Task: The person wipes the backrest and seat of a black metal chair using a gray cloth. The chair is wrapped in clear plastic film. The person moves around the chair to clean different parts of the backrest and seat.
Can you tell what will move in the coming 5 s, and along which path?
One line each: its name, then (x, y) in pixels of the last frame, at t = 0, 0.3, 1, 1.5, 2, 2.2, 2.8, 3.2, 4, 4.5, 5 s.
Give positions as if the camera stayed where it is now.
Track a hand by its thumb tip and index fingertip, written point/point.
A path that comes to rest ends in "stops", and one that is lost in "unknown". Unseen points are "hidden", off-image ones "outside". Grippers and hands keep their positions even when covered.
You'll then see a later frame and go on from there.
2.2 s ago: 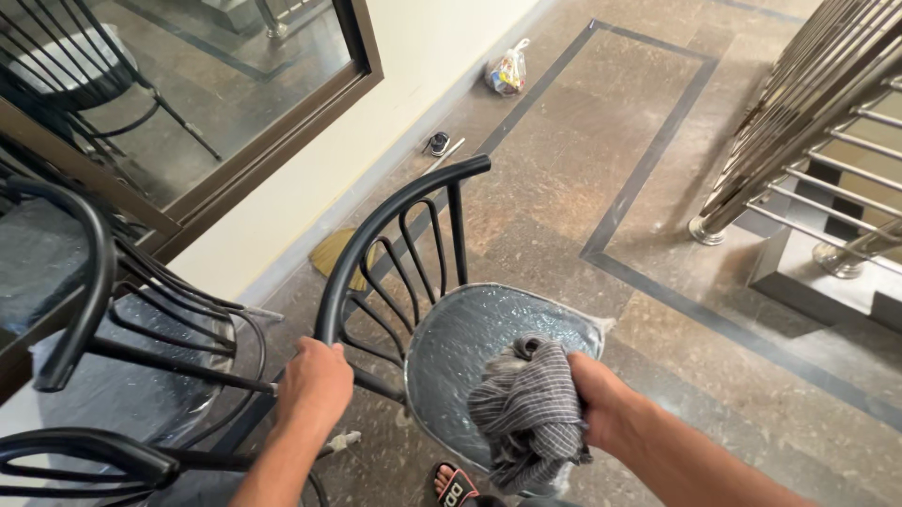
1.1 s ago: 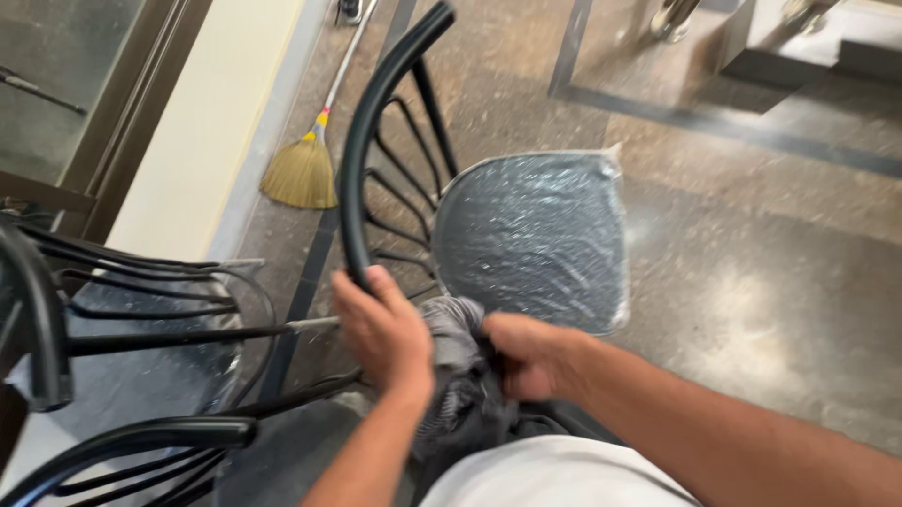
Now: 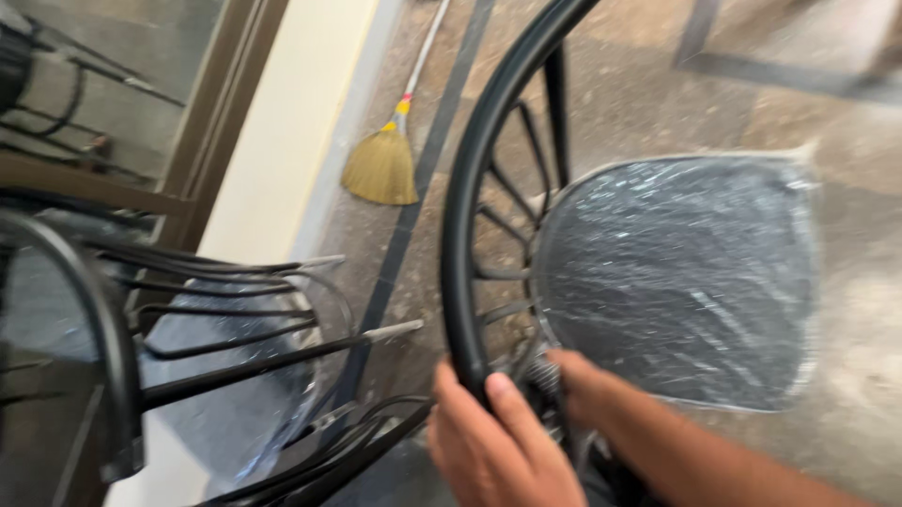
gray striped cloth: (543, 383) (551, 378) (549, 407) (556, 387) (580, 402) (576, 364) (622, 417) (581, 359) (558, 327) (533, 376) (553, 321)
left hand: (497, 375)/(447, 357) (476, 374)/(430, 355) (484, 371)/(444, 347) (499, 359)/(456, 337) (517, 355)/(470, 334) (524, 364)/(476, 342) (529, 398)/(475, 366) (513, 386)/(469, 353) (472, 403)/(425, 365) (463, 380)/(417, 347) (466, 381)/(422, 346)
right hand: (536, 350)/(516, 367) (532, 341)/(525, 358) (540, 355)/(524, 370) (540, 341)/(523, 362) (543, 357)/(523, 380) (542, 334)/(528, 358) (579, 360)/(559, 377) (562, 319)/(548, 342) (519, 290)/(519, 301) (508, 322)/(501, 338) (516, 288)/(515, 303)

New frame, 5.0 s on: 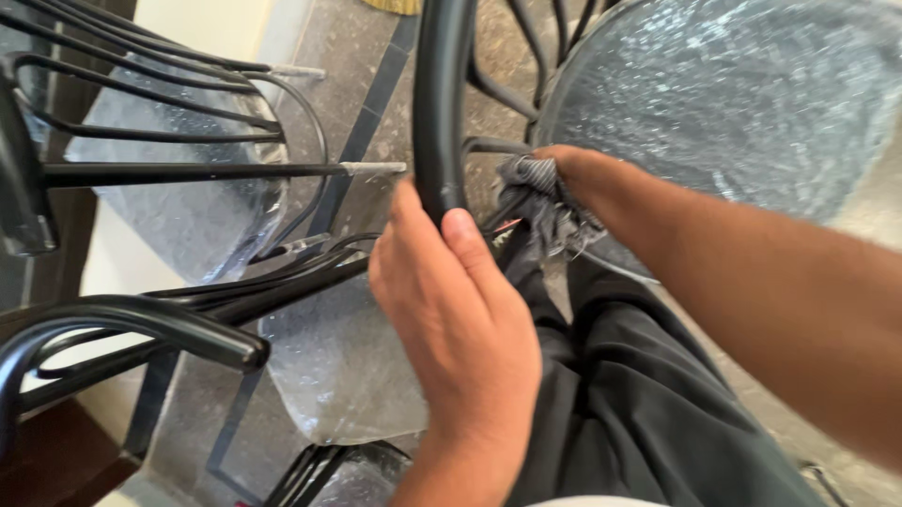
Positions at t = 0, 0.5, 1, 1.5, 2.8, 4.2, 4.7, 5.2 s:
gray striped cloth: (543, 204) (523, 258) (558, 189) (504, 197) (503, 175) (505, 183) (541, 163) (482, 124)
left hand: (460, 219)/(410, 179) (477, 202)/(425, 163) (466, 217)/(409, 184) (463, 236)/(409, 199) (435, 196)/(383, 159) (441, 229)/(394, 195) (440, 226)/(391, 196) (431, 225)/(380, 194)
right hand: (509, 167)/(505, 183) (518, 208)/(505, 221) (555, 143)/(526, 168) (482, 138)/(467, 156) (480, 119)/(471, 135) (461, 137)/(450, 157) (539, 92)/(516, 123) (393, 46)/(387, 79)

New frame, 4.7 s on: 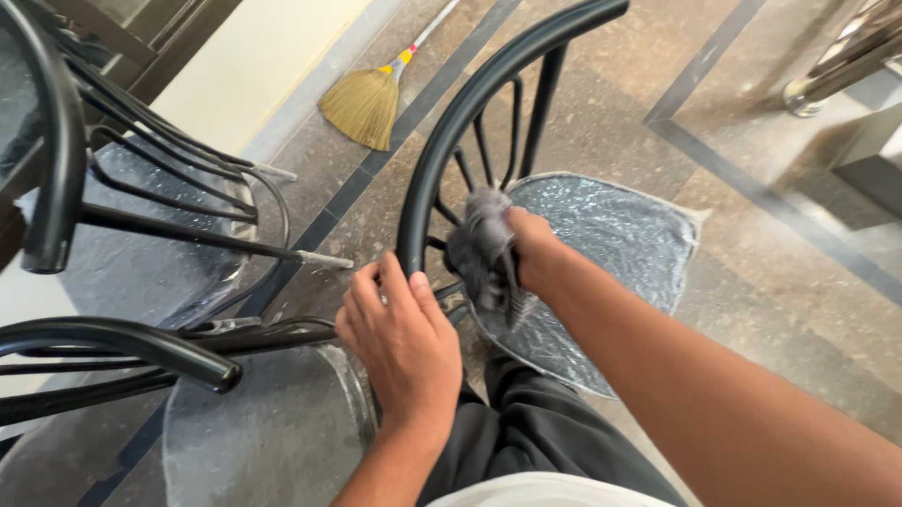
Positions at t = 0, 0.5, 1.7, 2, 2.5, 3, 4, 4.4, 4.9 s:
gray striped cloth: (486, 256) (448, 222) (454, 244) (448, 247) (408, 192) (415, 154) (381, 80) stops
left hand: (419, 275)/(390, 251) (413, 273)/(382, 249) (412, 286)/(373, 272) (405, 305)/(370, 280) (388, 240)/(356, 220) (397, 185)/(361, 175) (362, 175)/(322, 164) (349, 171)/(318, 163) (343, 154)/(307, 141)
right hand: (491, 210)/(472, 226) (394, 157)/(385, 177) (445, 204)/(433, 216) (429, 202)/(415, 210) (391, 143)/(379, 161) (394, 106)/(389, 138) (375, 71)/(377, 43) (378, 88)/(376, 54) (392, 96)/(381, 53)

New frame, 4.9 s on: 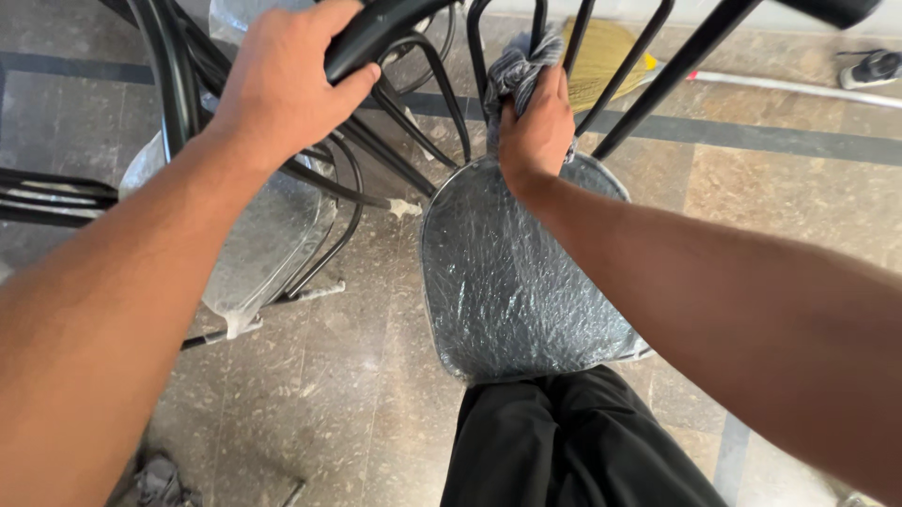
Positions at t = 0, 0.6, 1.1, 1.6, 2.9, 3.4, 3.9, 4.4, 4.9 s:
gray striped cloth: (517, 77) (490, 88) (466, 106) (439, 209) (493, 140) (503, 153) (505, 99) (508, 136) (526, 147)
left hand: (371, 74)/(360, 33) (349, 82)/(336, 50) (357, 104)/(300, 39) (424, 186)/(414, 173) (480, 130)/(484, 124) (518, 162)/(510, 160) (527, 106)/(519, 106) (526, 153)/(520, 161) (555, 158)/(549, 159)
right hand: (512, 100)/(544, 66) (494, 82)/(519, 49) (472, 86)/(483, 55) (496, 51)/(485, 65) outside/(513, 13) outside/(524, 4) outside/(512, 3) outside outside

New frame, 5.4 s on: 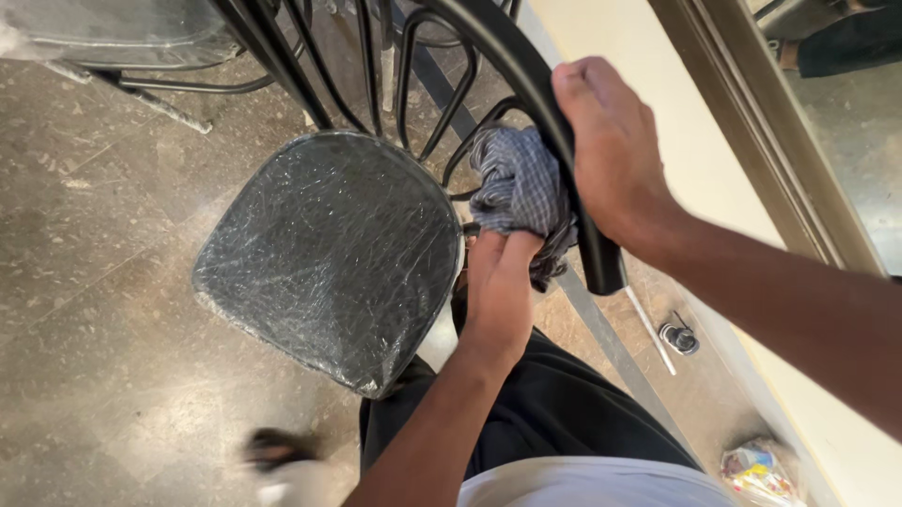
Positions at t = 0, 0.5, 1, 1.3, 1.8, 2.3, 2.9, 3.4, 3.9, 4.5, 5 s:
gray striped cloth: (521, 190) (468, 217) (504, 206) (492, 206) (458, 217) (512, 193) (642, 172) (563, 126) outside (604, 185) (608, 199)
left hand: (534, 228)/(550, 218) (481, 243)/(475, 250) (509, 229)/(511, 244) (501, 224)/(499, 238) (468, 219)/(463, 211) (514, 210)/(521, 219) (663, 123)/(664, 148) outside outside (403, 26)/outside (390, 43)/outside
right hand: (567, 75)/(559, 108) (558, 108)/(560, 122) (562, 105)/(577, 126) (565, 100)/(577, 139) (557, 106)/(572, 147) (591, 103)/(595, 131) (667, 167)/(718, 76) (530, 174)/(602, 97) (352, 39)/outside (580, 207)/(635, 172) (584, 206)/(622, 187)

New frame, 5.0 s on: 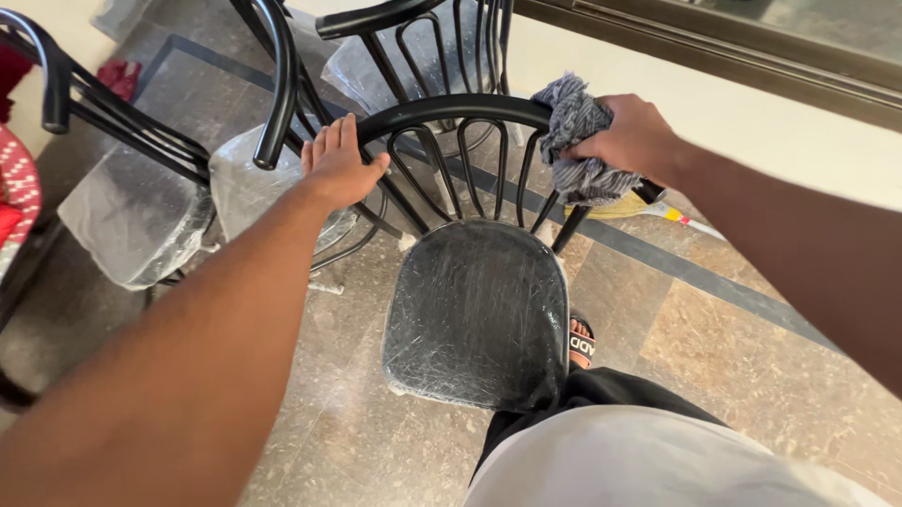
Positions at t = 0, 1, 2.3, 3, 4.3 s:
gray striped cloth: (581, 141) (557, 349) (508, 315) (493, 255) (556, 328)
left hand: (385, 157)/(346, 113) (438, 338)/(448, 312) (395, 384)/(423, 306) (407, 389)/(437, 309) (406, 388)/(439, 311)
right hand: (566, 155)/(587, 128) (589, 319)/(555, 312) (520, 308)/(546, 288) (460, 260)/(473, 232) (531, 348)/(563, 329)

